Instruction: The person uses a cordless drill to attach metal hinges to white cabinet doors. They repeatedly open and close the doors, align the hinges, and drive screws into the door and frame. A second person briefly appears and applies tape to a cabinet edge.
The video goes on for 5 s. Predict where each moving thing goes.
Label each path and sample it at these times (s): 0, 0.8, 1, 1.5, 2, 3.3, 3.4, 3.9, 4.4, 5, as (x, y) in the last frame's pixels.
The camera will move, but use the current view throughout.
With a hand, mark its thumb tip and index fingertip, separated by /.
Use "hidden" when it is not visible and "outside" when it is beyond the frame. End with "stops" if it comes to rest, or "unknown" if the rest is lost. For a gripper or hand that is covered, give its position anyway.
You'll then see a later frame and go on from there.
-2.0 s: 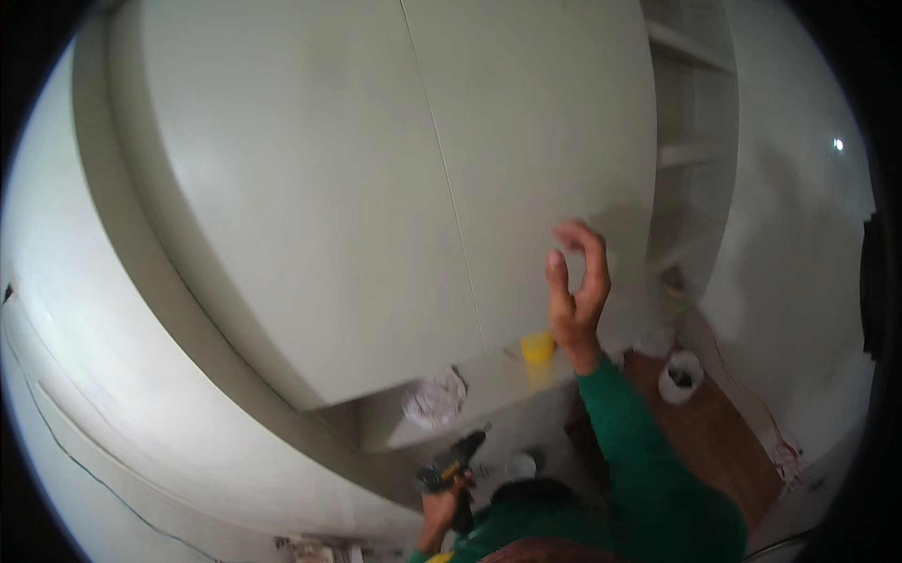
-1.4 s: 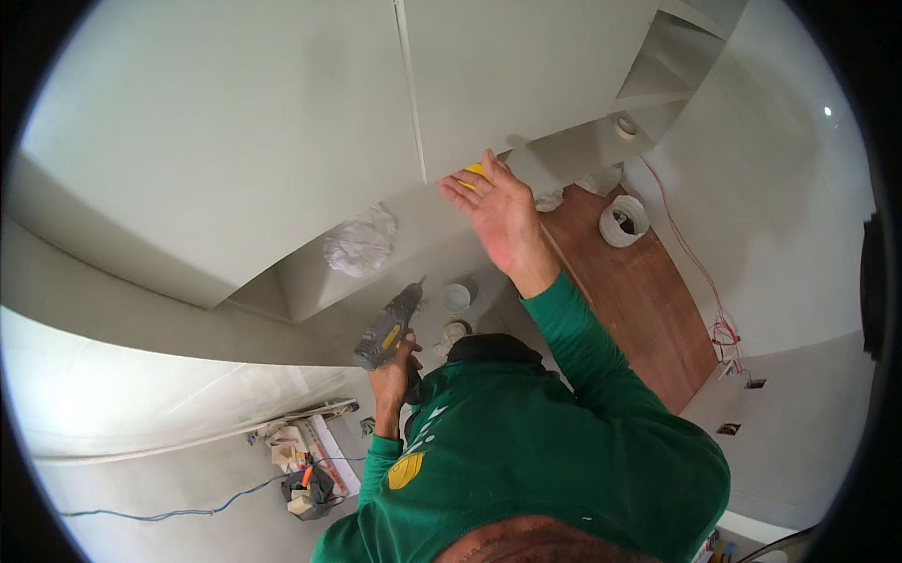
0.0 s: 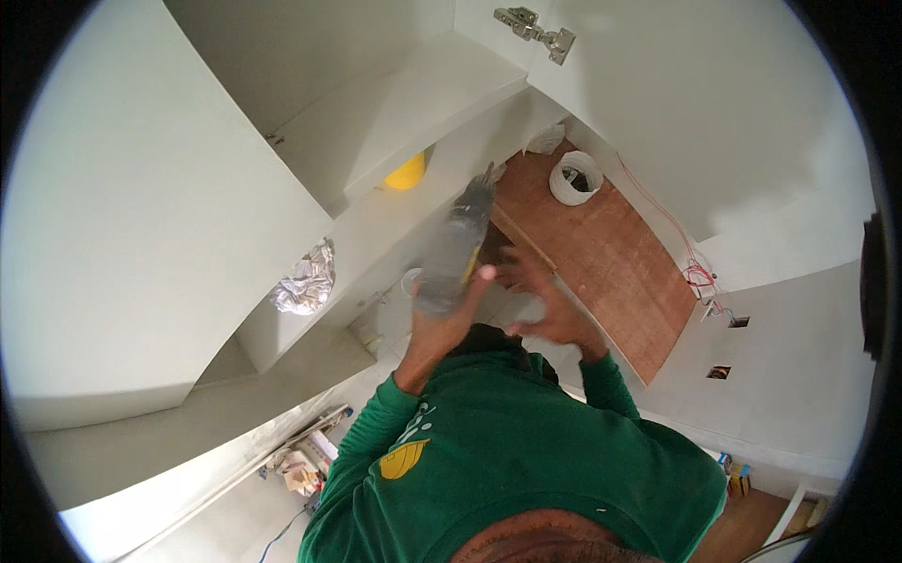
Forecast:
gray and yellow cordless drill: (454, 251) (529, 259) (521, 236) (487, 185) (496, 157) (562, 148) (569, 152) (508, 140) (488, 113) (478, 83)
white cabinet door: (141, 225) (90, 295) (175, 483) (183, 540) (132, 418) (132, 418) (132, 418) (132, 418) hidden hidden
left hand: (490, 276)/(472, 261) (339, 258)/(310, 245) (377, 398)/(385, 367) outside (252, 322)/(226, 309) (468, 44)/(482, 56) (468, 41)/(485, 53) (476, 37)/(487, 47) (512, 35)/(522, 47) (547, 27)/(559, 39)
right hand: (523, 309)/(523, 249) (512, 294)/(507, 270) (503, 277)/(495, 257) (472, 227)/(461, 210) (490, 197)/(486, 164) (530, 186)/(534, 155) (532, 188)/(537, 157) (508, 171)/(521, 125) (482, 165)/(502, 113) (470, 120)/(504, 97)

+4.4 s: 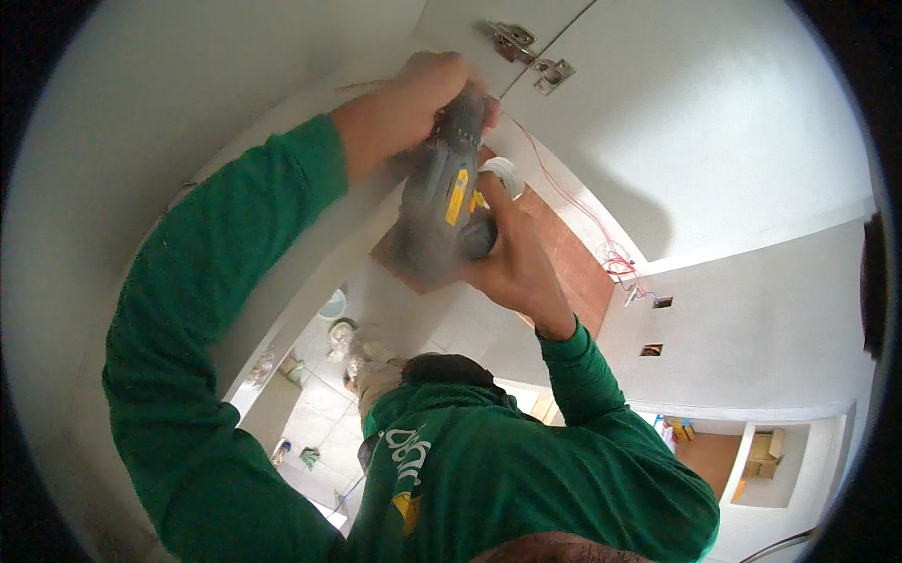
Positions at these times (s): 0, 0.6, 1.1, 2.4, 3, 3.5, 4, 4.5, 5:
gray and yellow cordless drill: (445, 190) (434, 142) (433, 130) (439, 123) (425, 104) (438, 99) (436, 90) (441, 82) (439, 82)
left hand: (482, 76)/(489, 93) (511, 61)/(515, 75) (496, 49)/(505, 66) (481, 56)/(479, 44) outside (398, 8)/(415, 34) outside/(421, 27) stops
right hand: (435, 261)/(462, 190) (424, 200)/(461, 162) (430, 183)/(459, 140) (425, 170)/(462, 137) (415, 151)/(450, 125) (407, 156)/(454, 125) (412, 154)/(440, 127) (416, 146)/(441, 122) (411, 144)/(447, 121)

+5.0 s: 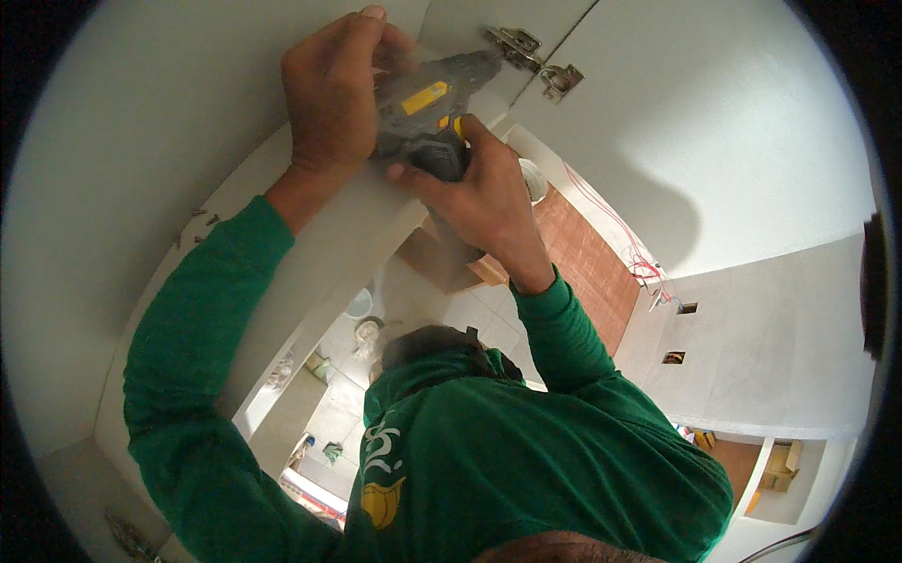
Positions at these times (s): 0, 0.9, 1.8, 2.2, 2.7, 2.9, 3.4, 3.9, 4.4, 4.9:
gray and yellow cordless drill: (426, 108) (461, 191) (566, 269) (745, 233) (863, 256) (859, 242) hidden hidden hidden hidden
left hand: (375, 15)/(402, 45) (373, 53)/(378, 46) (197, 207)/(200, 196) outside unknown
right hand: (401, 174)/(443, 144) (453, 267)/(481, 191) (530, 318)/(532, 281) (715, 282)/(708, 230) (839, 281)/(835, 231) (836, 263)/(831, 221) unknown

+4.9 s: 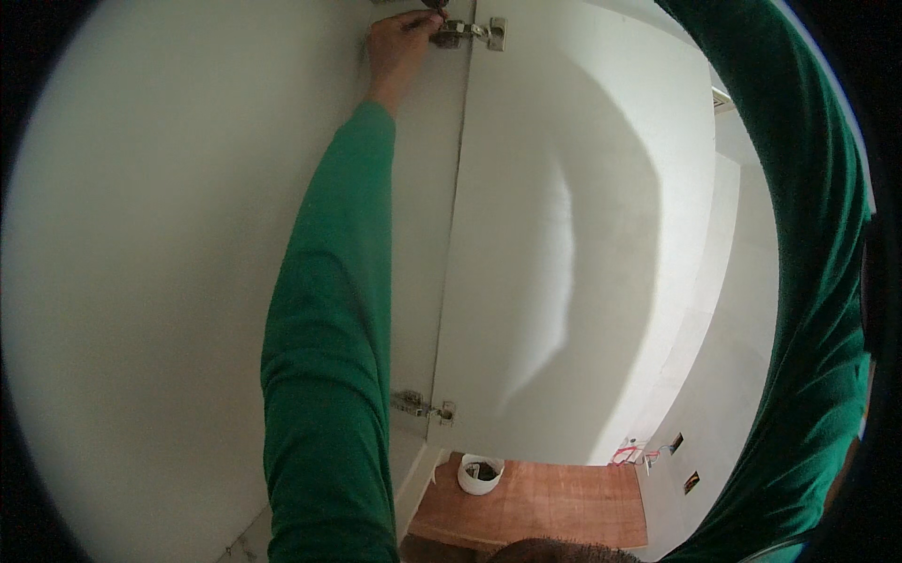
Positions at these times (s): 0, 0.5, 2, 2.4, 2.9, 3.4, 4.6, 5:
gray and yellow cordless drill: (435, 4) (435, 3) outside (431, 2) (424, 2) outside outside outside

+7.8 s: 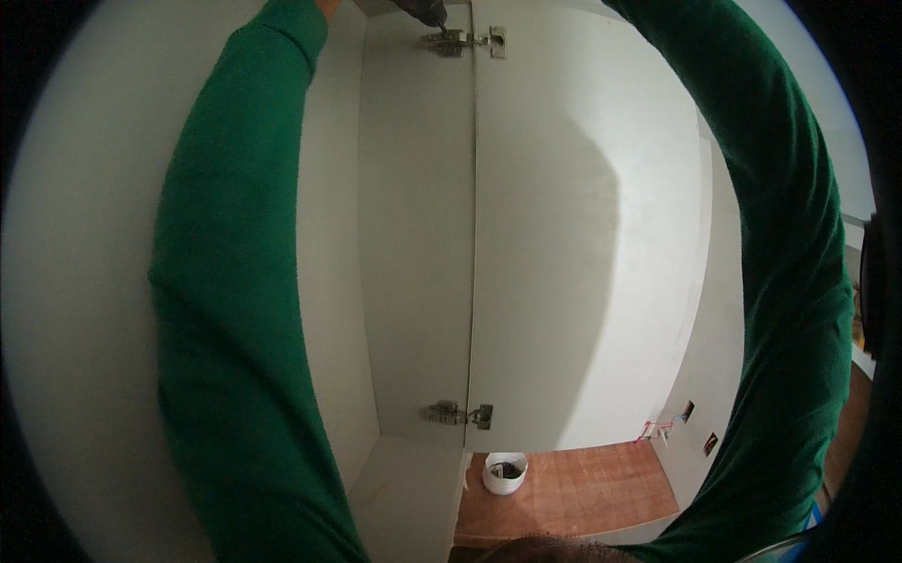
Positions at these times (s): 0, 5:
gray and yellow cordless drill: (421, 10) (662, 488)
white cabinet door: (589, 232) (588, 423)
left hand: outside (535, 333)/(511, 310)
right hand: outside (684, 457)/(654, 463)

